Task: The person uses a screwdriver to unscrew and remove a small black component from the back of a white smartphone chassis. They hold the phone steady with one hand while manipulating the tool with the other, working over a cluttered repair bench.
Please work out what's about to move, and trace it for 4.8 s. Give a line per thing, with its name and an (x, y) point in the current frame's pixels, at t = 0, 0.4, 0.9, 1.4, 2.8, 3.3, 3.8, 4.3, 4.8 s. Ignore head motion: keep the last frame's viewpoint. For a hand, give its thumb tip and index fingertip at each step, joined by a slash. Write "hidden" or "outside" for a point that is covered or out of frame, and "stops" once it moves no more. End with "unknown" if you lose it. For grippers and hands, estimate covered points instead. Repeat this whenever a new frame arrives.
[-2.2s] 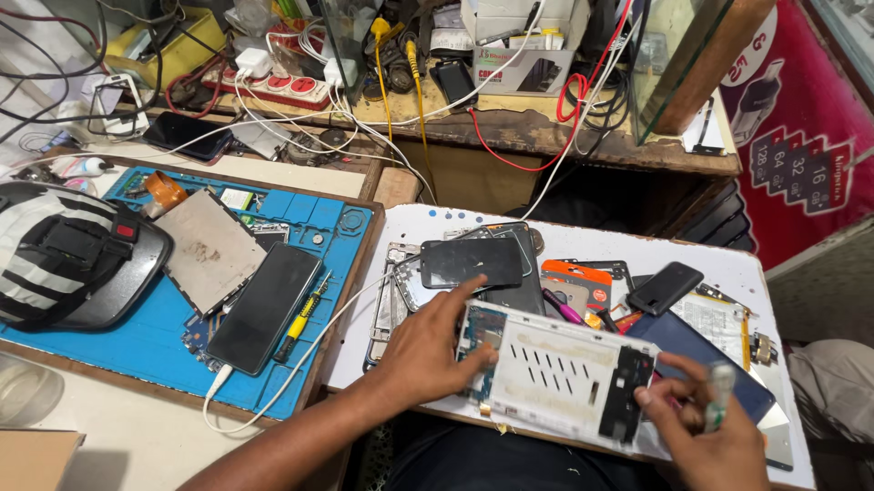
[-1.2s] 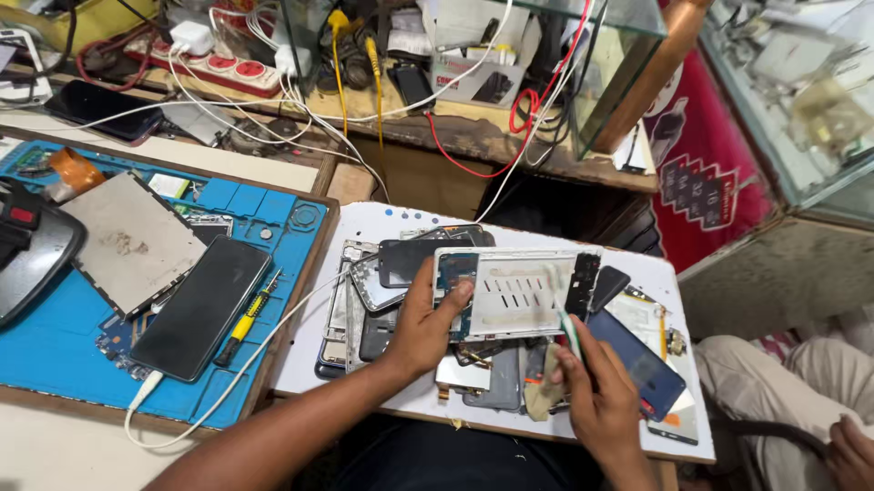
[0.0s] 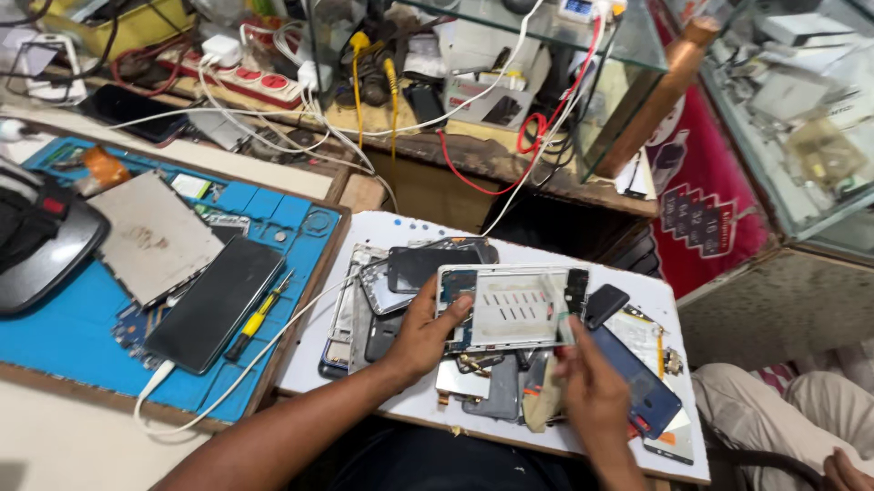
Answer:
white smartphone chassis: (511, 308) (515, 313) (521, 309) (501, 276) (506, 272) (510, 300) (493, 305) (512, 310) (533, 300)
green and white toothbrush: (561, 321) (539, 332) (497, 359) (589, 332) (621, 323) (586, 306) (627, 308) (560, 344) (601, 309)
left hand: (468, 300)/(471, 277) (457, 290)/(474, 282) (455, 285)/(471, 280) (429, 279)/(438, 272) (456, 294)/(463, 250) (458, 278)/(472, 269) (448, 276)/(451, 273) (455, 294)/(453, 297) (464, 283)/(486, 277)
right hand: (564, 361)/(566, 326) (564, 371)/(554, 341) (550, 398)/(518, 354) (578, 377)/(567, 344) (623, 351)/(614, 319) (594, 350)/(591, 312) (621, 350)/(636, 319) (558, 375)/(551, 339) (585, 353)/(592, 316)

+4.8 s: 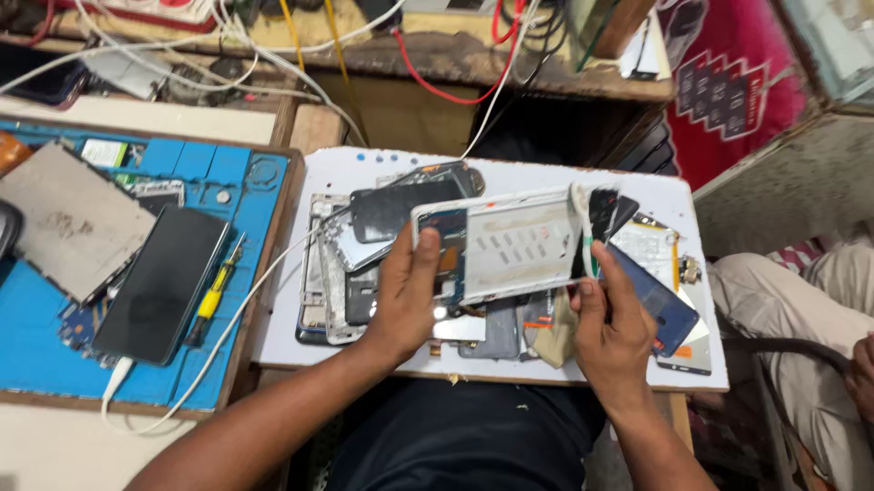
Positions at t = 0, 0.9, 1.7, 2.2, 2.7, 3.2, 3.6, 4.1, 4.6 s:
white smartphone chassis: (512, 245) (435, 174) (403, 184) (428, 185) (455, 211) (475, 268) (456, 213) (442, 192) (442, 184)
green and white toothbrush: (590, 245) (610, 251) (554, 298) stops
pink and black screwdriver: hidden (507, 278) (507, 278) (507, 278) (595, 359) (599, 348) (557, 351) (604, 435) (595, 422)
left hand: (430, 238)/(458, 225) (315, 204)/(358, 186) (304, 211)/(336, 187) (322, 202)/(358, 179) (358, 214)/(391, 194) (391, 225)/(418, 223) (486, 330)/(483, 256) (458, 284)/(445, 228) (477, 281)/(453, 226)
right hand: (577, 291)/(582, 251) (612, 286)/(615, 251) (756, 311)/(782, 292) (516, 309)/(524, 280) (649, 322)/(632, 314) (580, 288)/(569, 295) (566, 281)/(557, 290) (593, 408)/(592, 368) (589, 451)/(582, 356)

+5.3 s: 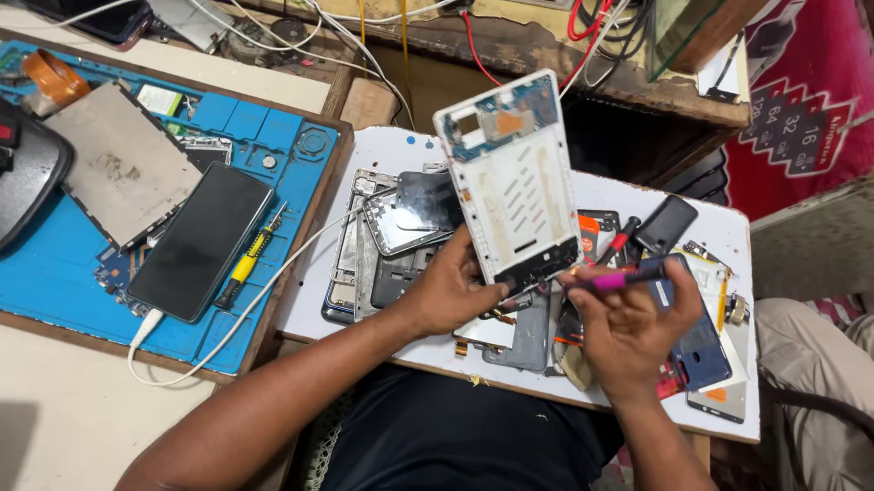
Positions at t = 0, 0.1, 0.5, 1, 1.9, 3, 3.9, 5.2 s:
white smartphone chassis: (508, 184) (514, 192) (509, 205) (511, 206) (510, 207) (509, 208) (498, 202) (500, 216)
pink and black screwdriver: (615, 278) (620, 289) (600, 295) (593, 297) (574, 304) (577, 318) (579, 306) (612, 273)
red and black screwdriver: (619, 240) (619, 240) (619, 240) (619, 240) (619, 240) (619, 240) (619, 240) (659, 218)
left hand: (503, 288)/(496, 217) (503, 293)/(498, 223) (501, 290)/(491, 218) (499, 288)/(488, 222) (500, 278)/(484, 222) (501, 277)/(487, 224) (493, 278)/(479, 223) (496, 288)/(483, 235)
right hand: (581, 289)/(662, 258) (581, 293)/(665, 280) (573, 295)/(638, 297) (569, 296)/(633, 298) (553, 312)/(619, 316) (571, 327)/(628, 331) (561, 320)/(609, 320) (644, 226)/(682, 176)

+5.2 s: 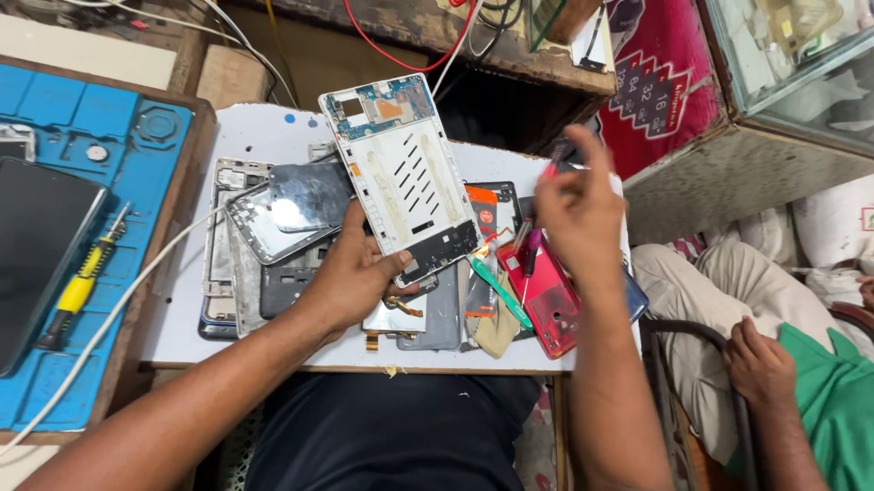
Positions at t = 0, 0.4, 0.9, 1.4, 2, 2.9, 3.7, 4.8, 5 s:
white smartphone chassis: (402, 177) (387, 160) (406, 162) (404, 159) (400, 159) (400, 157) (400, 162) (384, 177) (385, 179)
red and black screwdriver: (552, 173) (519, 247) (499, 253) (499, 251) (499, 250) (488, 262) (482, 272) (481, 239) (475, 242)
left hand: (403, 256)/(383, 199) (382, 234)/(360, 167) (401, 245)/(380, 180) (399, 242)/(374, 173) (397, 242)/(376, 177) (395, 242)/(376, 185) (393, 244)/(374, 181) (379, 257)/(359, 205) (381, 259)/(357, 205)
right hand: (542, 182)/(576, 131) (513, 253)/(571, 213) (483, 265)/(540, 255) (483, 254)/(540, 250) (477, 253)/(534, 252) (462, 264)/(526, 264) (460, 282)/(525, 281) (478, 251)/(475, 219) (469, 252)/(474, 232)

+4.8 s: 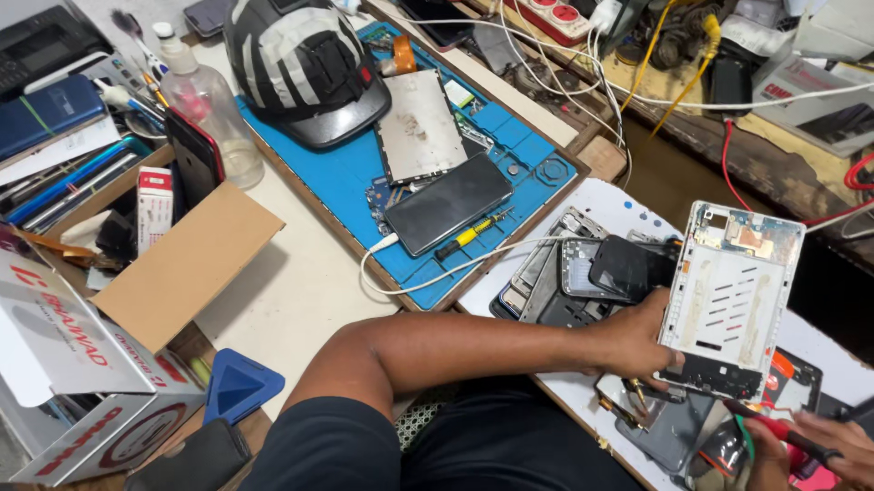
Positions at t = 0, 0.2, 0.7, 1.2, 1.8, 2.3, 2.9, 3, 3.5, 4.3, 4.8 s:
white smartphone chassis: (728, 300) (727, 302) (723, 311) (754, 320) (730, 308) (760, 304) (755, 296) (754, 297) (751, 297) (746, 299) (745, 302)
red and black screwdriver: (778, 430) (778, 422) (802, 387) stops
yellow and black screwdriver: (471, 235) (471, 235) (471, 235) (569, 272) (768, 347) (838, 432) (838, 441) (838, 442) (850, 454) (822, 449) (835, 457)
left hand: (681, 358)/(682, 309) (681, 361)/(681, 309) (682, 371)/(681, 315) (675, 362)/(676, 308) (695, 359)/(708, 295) (708, 362)/(718, 300) (705, 356)/(716, 294) (704, 356)/(713, 290) (704, 357)/(714, 302) (696, 356)/(706, 297) (695, 361)/(702, 294)
right hand: (772, 437)/(785, 403) (773, 422)/(790, 409) (789, 416)/(858, 411) (469, 279)/(449, 263) (836, 325)/outside (848, 434)/outside (815, 418)/outside (813, 419)/outside (819, 421)/outside (816, 436)/outside (822, 437)/outside

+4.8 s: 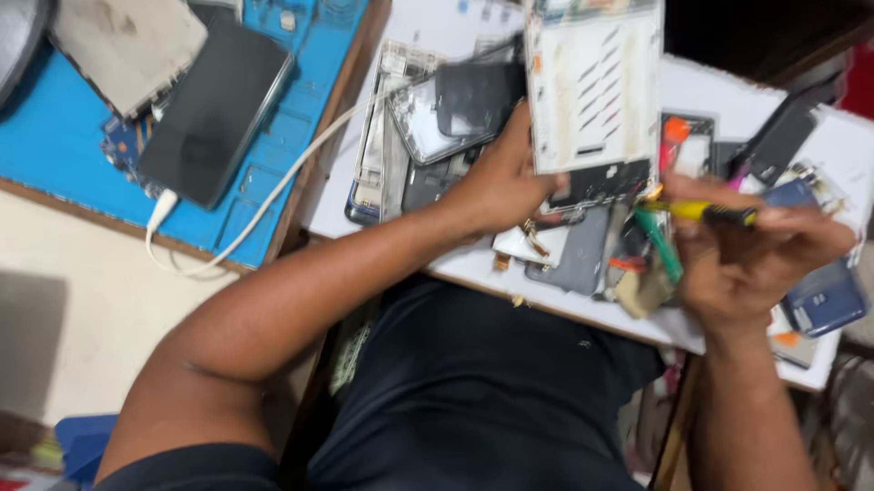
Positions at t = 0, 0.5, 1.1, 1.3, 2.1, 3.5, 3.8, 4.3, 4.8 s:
white smartphone chassis: (594, 89) (588, 97) (590, 90) (591, 94) (590, 94) (585, 85) (583, 82) (588, 72) (575, 70)
yellow and black screwdriver: (694, 210) (686, 193) (697, 190) (673, 205) (694, 200) (677, 218) (661, 208) (656, 219) (650, 214)
left hand: (560, 180)/(551, 97) (552, 165)/(544, 90) (557, 161)/(550, 87) (558, 163)/(550, 93) (557, 162)/(543, 85) (554, 166)/(543, 92) (551, 169)/(542, 99) stops
right hand: (684, 214)/(765, 214) (667, 194)/(746, 197) (674, 187)/(765, 188) (655, 204)/(737, 213) (667, 195)/(756, 200) (651, 208)/(739, 213) (630, 216)/(722, 210) (632, 219)/(723, 229) (628, 215)/(715, 230)

